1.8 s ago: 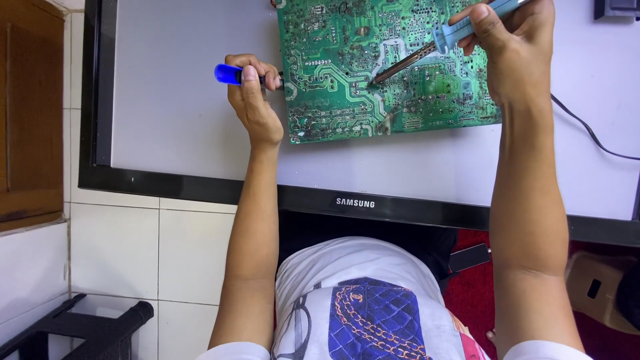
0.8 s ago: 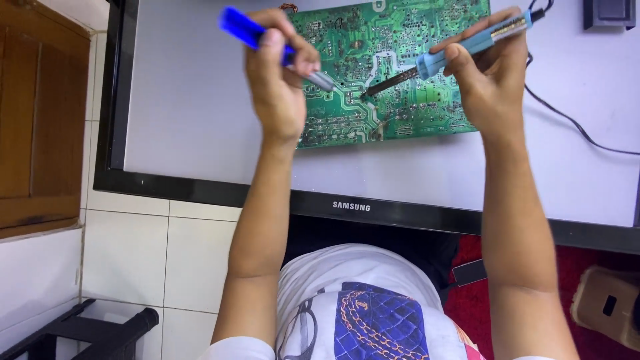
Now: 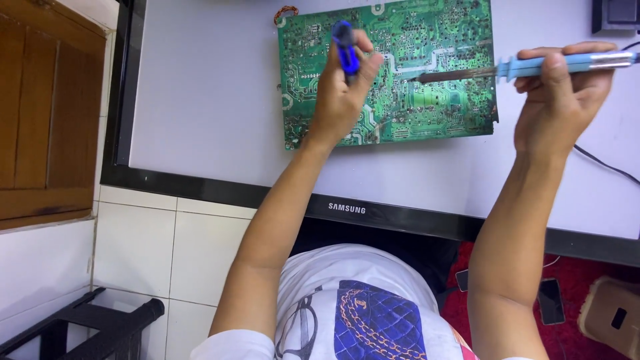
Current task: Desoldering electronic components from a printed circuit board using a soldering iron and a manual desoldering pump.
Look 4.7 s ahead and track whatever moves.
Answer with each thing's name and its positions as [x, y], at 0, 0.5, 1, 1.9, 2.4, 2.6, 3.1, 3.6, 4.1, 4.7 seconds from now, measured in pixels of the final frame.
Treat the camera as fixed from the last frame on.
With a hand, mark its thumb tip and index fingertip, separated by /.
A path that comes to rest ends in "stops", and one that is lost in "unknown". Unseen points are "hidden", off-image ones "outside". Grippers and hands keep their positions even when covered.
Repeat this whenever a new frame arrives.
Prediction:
light blue soldering iron: [518, 68] [446, 80] [434, 88] [437, 96] [400, 86] [401, 72] [415, 74] [416, 65] [416, 88] [422, 85]
blue and silver desoldering pump: [350, 64] [230, 81] [254, 85] [251, 78] [252, 79] [251, 79] [252, 82] [248, 84] [250, 87] [242, 79]
left hand: [379, 59]/[373, 53] [193, 80]/[239, 82] [241, 71]/[271, 91] [254, 68]/[271, 69] [256, 69]/[269, 73] [255, 70]/[268, 74] [255, 73]/[267, 77] [250, 75]/[264, 79] [253, 77]/[266, 84] [241, 65]/[250, 66]
right hand: [553, 52]/[572, 54] [468, 65]/[485, 64] [447, 80]/[473, 71] [453, 82]/[484, 83] [396, 79]/[418, 68] [395, 63]/[421, 49] [417, 61]/[447, 53] [416, 50]/[444, 39] [418, 80]/[439, 72] [424, 75]/[445, 67]

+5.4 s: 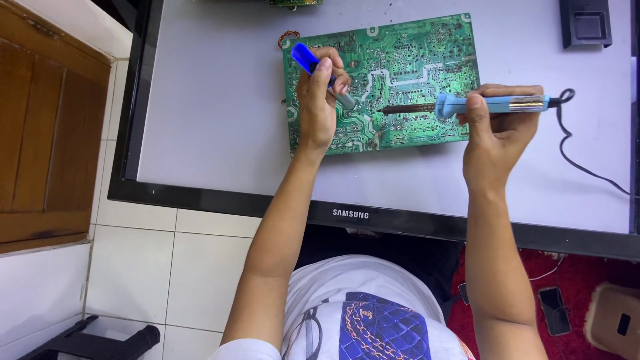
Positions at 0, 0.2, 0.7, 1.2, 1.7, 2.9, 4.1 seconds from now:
light blue soldering iron: [458, 105] [466, 104] [490, 91] [468, 91] [451, 93] [416, 90] [458, 101]
blue and silver desoldering pump: [326, 78] [331, 79] [332, 76] [235, 96] [256, 98] [257, 93] [338, 72]
left hand: [327, 64]/[338, 66] [335, 64]/[344, 67] [350, 64]/[353, 65] [207, 91]/[243, 96] [234, 83]/[270, 102] [260, 85]/[270, 95] [342, 60]/[352, 67]
right hand: [473, 92]/[491, 94] [484, 90]/[501, 94] [513, 75]/[525, 80] [502, 74]/[506, 78] [476, 79]/[482, 83] [420, 73]/[441, 77] [476, 89]/[488, 94]

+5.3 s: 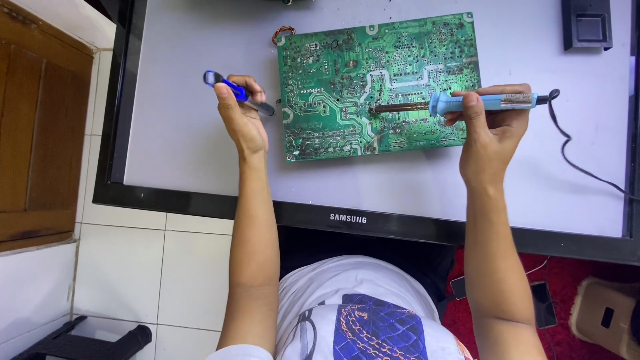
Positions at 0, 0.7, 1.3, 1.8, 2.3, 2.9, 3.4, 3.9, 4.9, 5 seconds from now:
light blue soldering iron: [450, 104] [425, 80] [413, 76] [431, 69] [438, 87] [465, 106] [478, 109] [471, 103] [426, 93] [422, 91]
blue and silver desoldering pump: [242, 96] [253, 97] [253, 97] [251, 99] [250, 102] [329, 74] [364, 76] [256, 76] [262, 92] [261, 91]
left hand: [220, 87]/[252, 90] [236, 79]/[268, 95] [260, 85]/[273, 77] [254, 86]/[267, 100] [252, 90]/[263, 103] [334, 55]/[354, 60] [395, 77]/[381, 52] [278, 59]/[270, 50] [264, 80]/[284, 90] [265, 81]/[282, 81]
right hand: [470, 92]/[481, 95] [424, 76]/[425, 71] [416, 75]/[408, 74] [424, 58]/[445, 52] [441, 81]/[453, 73] [475, 96]/[487, 98] [494, 96]/[501, 99] [489, 92]/[500, 94] [425, 90]/[440, 84] [420, 88]/[434, 81]

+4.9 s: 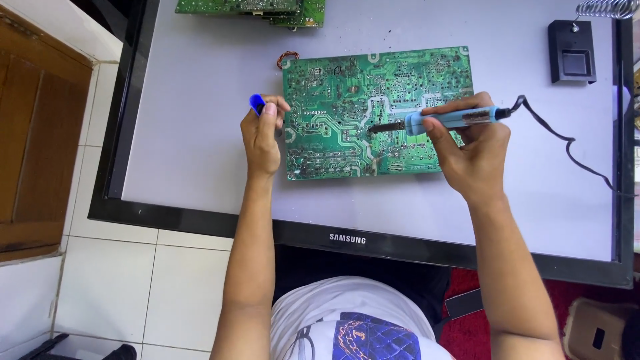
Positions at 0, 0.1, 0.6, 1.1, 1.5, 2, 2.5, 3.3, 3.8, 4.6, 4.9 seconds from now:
light blue soldering iron: [426, 122] [422, 120] [415, 116] [439, 118] [427, 121] [418, 120] [406, 105] [418, 103] [413, 122] [461, 133] [494, 130]
blue and silver desoldering pump: [267, 114] [266, 113] [260, 116] [256, 122] [258, 124] [253, 124] [250, 127] [225, 113] [304, 90] [347, 101] [351, 98]
left hand: [270, 103]/[288, 113] [271, 104]/[287, 104] [262, 105]/[277, 110] [259, 113]/[270, 130] [261, 111]/[277, 129] [252, 112]/[270, 126] [252, 118]/[265, 129] [219, 100]/[233, 110] [300, 69]/[318, 72] [352, 85]/[367, 89] [364, 88]/[374, 95]
right hand: [424, 119]/[439, 114] [420, 117]/[434, 111] [411, 111]/[419, 104] [451, 109]/[476, 103] [443, 114]/[461, 110] [426, 123]/[438, 114] [410, 110]/[411, 101] [418, 89]/[433, 89] [412, 118]/[421, 112] [479, 125]/[488, 125] [520, 123]/[529, 125]

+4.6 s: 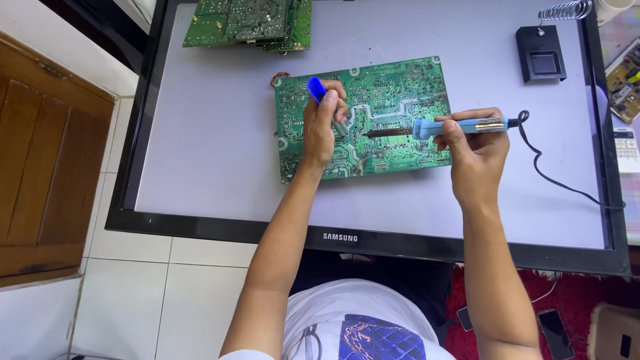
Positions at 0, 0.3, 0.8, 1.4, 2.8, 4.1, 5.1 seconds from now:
light blue soldering iron: [432, 128] [460, 122] [474, 118] [427, 131] [392, 152] [400, 144] [399, 139]
blue and silver desoldering pump: [328, 107] [331, 104] [328, 100] [242, 135] [244, 138] [248, 132] [256, 136]
left hand: [330, 93]/[346, 96] [341, 94]/[352, 100] [346, 95]/[348, 95] [222, 122]/[253, 143] [248, 127]/[261, 143] [256, 122]/[268, 123] [263, 126]/[273, 136]
right hand: [446, 119]/[455, 119] [480, 113]/[491, 115] [497, 108]/[507, 110] [448, 120]/[453, 123] [393, 159]/[408, 151] [415, 135]/[424, 137] [412, 124]/[422, 130]

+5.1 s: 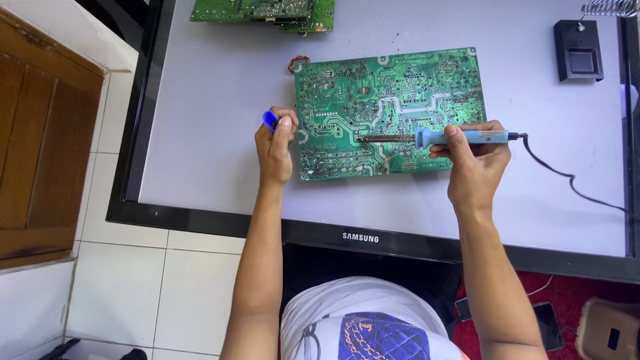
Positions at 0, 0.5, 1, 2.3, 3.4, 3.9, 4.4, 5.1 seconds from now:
light blue soldering iron: [434, 138] [429, 146] [426, 156] [469, 162] [437, 142] [435, 136] [434, 139] [440, 124]
blue and silver desoldering pump: [278, 128] [288, 129] [230, 123] [355, 94] [262, 124] [266, 118] stops
left hand: [287, 117]/[297, 128] [296, 119]/[306, 125] [224, 103]/[242, 125] [373, 95]/[372, 93] [244, 110]/[281, 128] [266, 103]/[290, 124] [250, 104]/[289, 115] [239, 114]/[285, 125]
right hand: [452, 123]/[460, 130] [442, 136]/[450, 141] [434, 150]/[444, 152] [489, 159]/[499, 166] [457, 135]/[462, 137] [456, 128]/[463, 128] [454, 130]/[462, 131] [458, 112]/[477, 109]

